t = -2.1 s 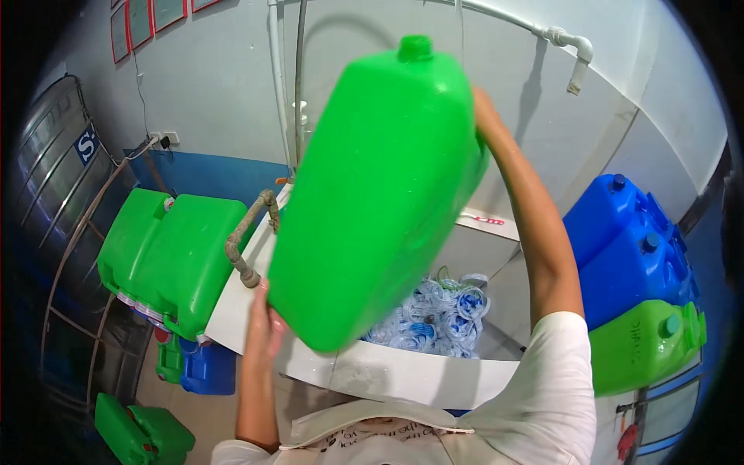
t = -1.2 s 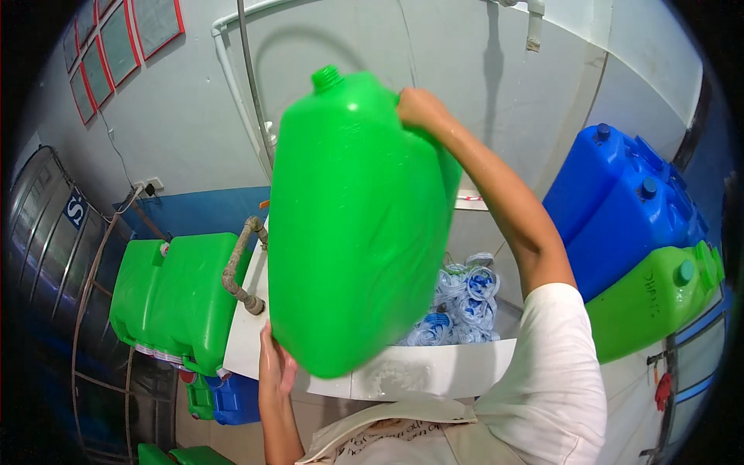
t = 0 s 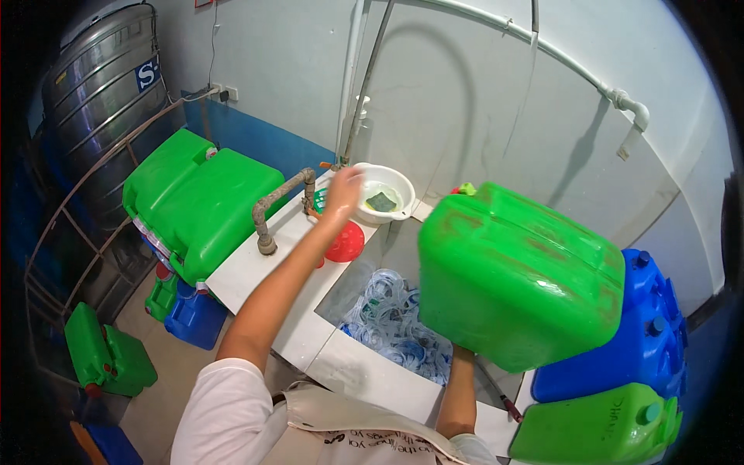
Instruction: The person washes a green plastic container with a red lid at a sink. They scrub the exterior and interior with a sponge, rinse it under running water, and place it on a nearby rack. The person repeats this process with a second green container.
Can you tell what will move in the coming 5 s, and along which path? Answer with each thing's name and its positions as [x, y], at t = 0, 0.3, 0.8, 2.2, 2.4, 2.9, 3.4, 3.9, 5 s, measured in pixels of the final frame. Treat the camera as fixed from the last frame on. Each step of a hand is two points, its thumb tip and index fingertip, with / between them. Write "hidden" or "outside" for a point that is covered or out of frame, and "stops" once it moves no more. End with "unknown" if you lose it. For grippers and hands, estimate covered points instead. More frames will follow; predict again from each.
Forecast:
green plastic jerrycan: [517, 277] [519, 287] [511, 286] [513, 300] [503, 297] [504, 291] [532, 276] [528, 286] [456, 332]
small red cap: [320, 263] [320, 263] [320, 263] [320, 263] [320, 263] [320, 263] [320, 263] [320, 263] [450, 262]
orange valve handle: hidden hidden [294, 188] [296, 183] [298, 184] [312, 211] stops
left hand: [357, 179]/[359, 175] [317, 202]/[317, 202] [293, 180]/[294, 182] [308, 193]/[292, 174] [310, 193]/[294, 174] [318, 225]/[314, 199] [386, 213]/[385, 199] [360, 251]/[351, 229] [453, 262]/[454, 261]
right hand: [485, 312]/[476, 300] [478, 319]/[469, 306] [478, 325]/[471, 309] [479, 329]/[476, 315] [478, 330]/[476, 316] [473, 327]/[472, 315] [479, 325]/[478, 314] [505, 337]/[506, 326] [465, 340]/[474, 325]

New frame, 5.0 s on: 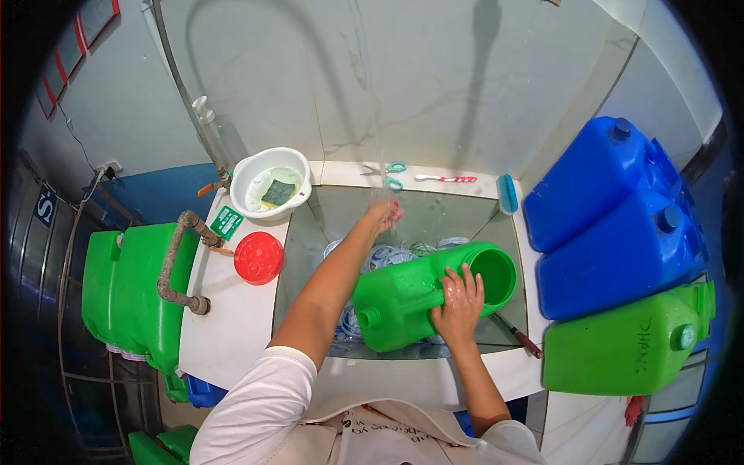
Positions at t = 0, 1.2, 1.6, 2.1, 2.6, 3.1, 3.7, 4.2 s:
green plastic jerrycan: [428, 296] [422, 278] [418, 282] [424, 279] [414, 285] [354, 269] [294, 304] [302, 295]
small red cap: [393, 210] [365, 282] [355, 280] [346, 285] [337, 289] hidden hidden hidden
left hand: [397, 206]/[398, 205] [376, 287]/[370, 272] [368, 282]/[353, 271] [375, 294]/[368, 272] [406, 296]/[400, 272] [257, 316]/[256, 292] [222, 363]/[220, 360] [220, 348]/[218, 352]
right hand: [442, 299]/[444, 280] [440, 267]/[444, 251] [432, 270]/[436, 254] [438, 271]/[442, 255] [438, 265]/[435, 252] [496, 194]/[503, 179] [381, 241]/[373, 248] [404, 202]/[393, 212]

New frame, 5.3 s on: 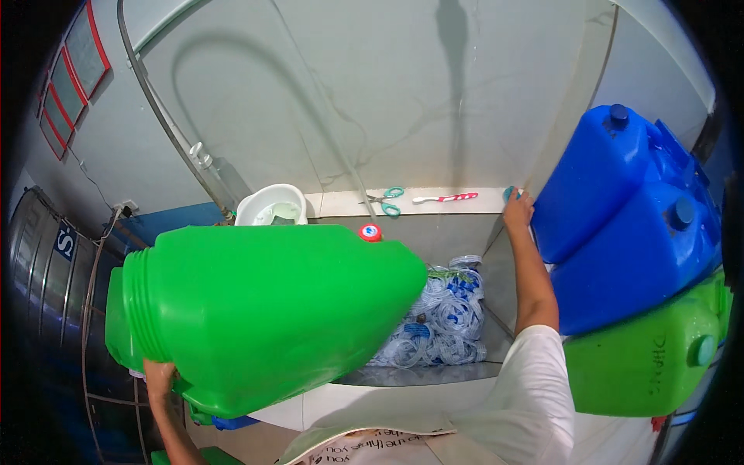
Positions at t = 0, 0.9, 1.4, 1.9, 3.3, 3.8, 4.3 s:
green plastic jerrycan: [273, 312] [328, 304] [404, 318] [434, 334] stops
large red lid: [255, 297] [255, 297] [255, 297] [267, 289] [367, 255] [355, 236] [350, 213]
blue scrub brush: [511, 195] [503, 208] stops
clear plastic liner: hidden [357, 209] hidden hidden [361, 227] [363, 225] [354, 210]
left hand: [166, 356]/[162, 352] [272, 346]/[269, 331] [393, 314]/[396, 293] [294, 298]/[269, 264] [372, 222]/[377, 226] [369, 258]/[369, 250] [344, 224]/[341, 210]
right hand: [511, 194]/[515, 186] [356, 193]/[354, 198] [384, 289]/[394, 290] [455, 303]/[458, 303] [362, 197]/[358, 203] [364, 197]/[366, 200] [377, 235]/[371, 227]

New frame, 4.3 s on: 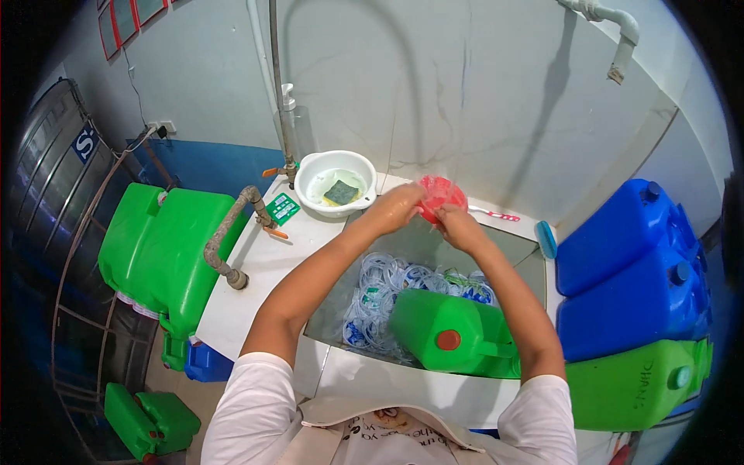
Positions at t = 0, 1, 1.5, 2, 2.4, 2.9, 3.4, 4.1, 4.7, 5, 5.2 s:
green plastic jerrycan: [453, 332] [453, 332] [453, 332] [453, 332] [453, 332] [432, 317] [428, 307] [434, 313] [241, 374] [109, 418] [122, 426]
large red lid: [441, 199] [453, 202] [439, 215] [435, 209] [438, 209] [442, 192] [515, 255] [504, 303] [158, 273] [55, 364] [82, 390]
small red cap: [448, 339] [448, 339] [448, 339] [448, 339] [448, 339] [363, 301] [356, 309] [375, 303] hidden hidden hidden
clear plastic liner: [430, 198] [434, 210] [429, 213] [427, 197] [430, 214] [423, 198] hidden hidden hidden hidden hidden
left hand: [419, 207]/[420, 194] [291, 176]/[285, 163] [424, 231]/[429, 221] [428, 215]/[434, 206] [465, 317]/[467, 311] [416, 318]/[423, 305] [425, 301]/[414, 292] [439, 306]/[434, 298] [189, 377]/[181, 352] [102, 447]/[96, 436] [111, 450]/[106, 441]
right hand: [441, 227]/[437, 218] [444, 239]/[433, 228] [440, 204]/[434, 201] [432, 196]/[431, 195] [439, 232]/[438, 226] [436, 220]/[431, 213] [523, 231]/[518, 230] [490, 293]/[507, 297] [491, 314]/[461, 308] [282, 339]/[274, 327] [209, 341]/[214, 334]

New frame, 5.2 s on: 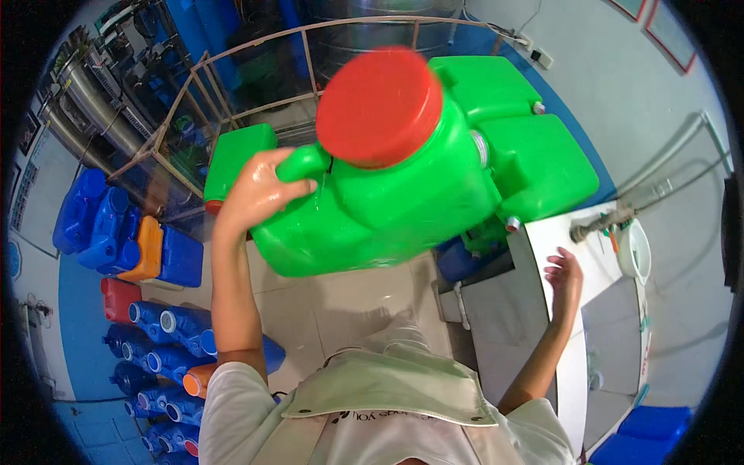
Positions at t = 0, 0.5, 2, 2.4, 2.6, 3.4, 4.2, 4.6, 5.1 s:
green plastic jerrycan: [378, 192] [300, 199] [328, 198] stops
green plastic jerrycan: [374, 176] [374, 176] [346, 164] [445, 192] [574, 203] [614, 355] [613, 337] [620, 355] [620, 366]
large red lid: [379, 107] [300, 158] stops
yellow-green sponge: [635, 258] [635, 258] [635, 258] [635, 258] [635, 258] [635, 258] [646, 275] [651, 365] [644, 358]
left hand: [311, 188]/[310, 171] [293, 195]/[287, 197] [330, 157]/[327, 154] [393, 100]/[410, 82] [522, 17]/outside [612, 343]/[615, 332] [612, 340]/[610, 327] [622, 361]/[621, 349] [620, 371]/[619, 356]
right hand: [570, 254]/[557, 248] [431, 219]/[429, 225] [445, 372]/[443, 376] [536, 385]/[531, 379] [573, 402]/[571, 393] [649, 379]/[647, 374] [647, 276]/[652, 270] [639, 367]/[647, 363] [642, 362]/[641, 363]

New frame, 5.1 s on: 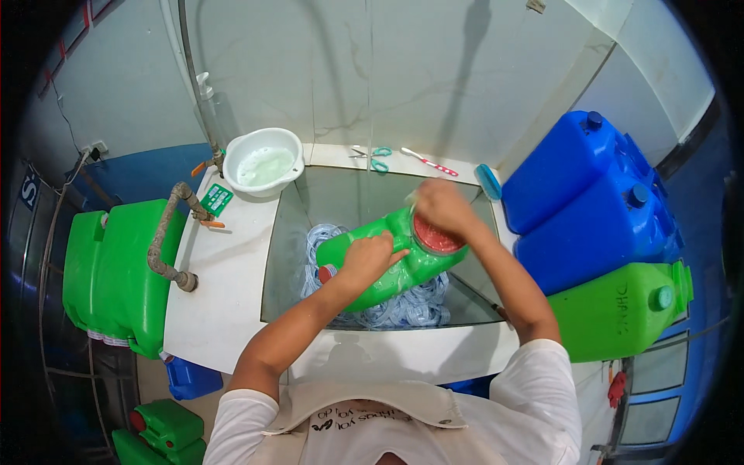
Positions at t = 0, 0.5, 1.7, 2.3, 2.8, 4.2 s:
green plastic jerrycan: [389, 262] [359, 256] [337, 260] [344, 262] [359, 268] [399, 252]
yellow-green sponge: [415, 198] [404, 192] [345, 295] [334, 232] [383, 216] [443, 203]
left hand: [404, 254]/[381, 247] [349, 243]/[328, 250] [288, 249]/[281, 269] [285, 247]/[288, 272] [345, 263]/[332, 273] [396, 236]/[389, 209]
right hand: [419, 202]/[422, 199] [394, 204]/[394, 193] [350, 290]/[345, 282] [332, 247]/[342, 223] [396, 217]/[383, 212] [433, 208]/[437, 204]

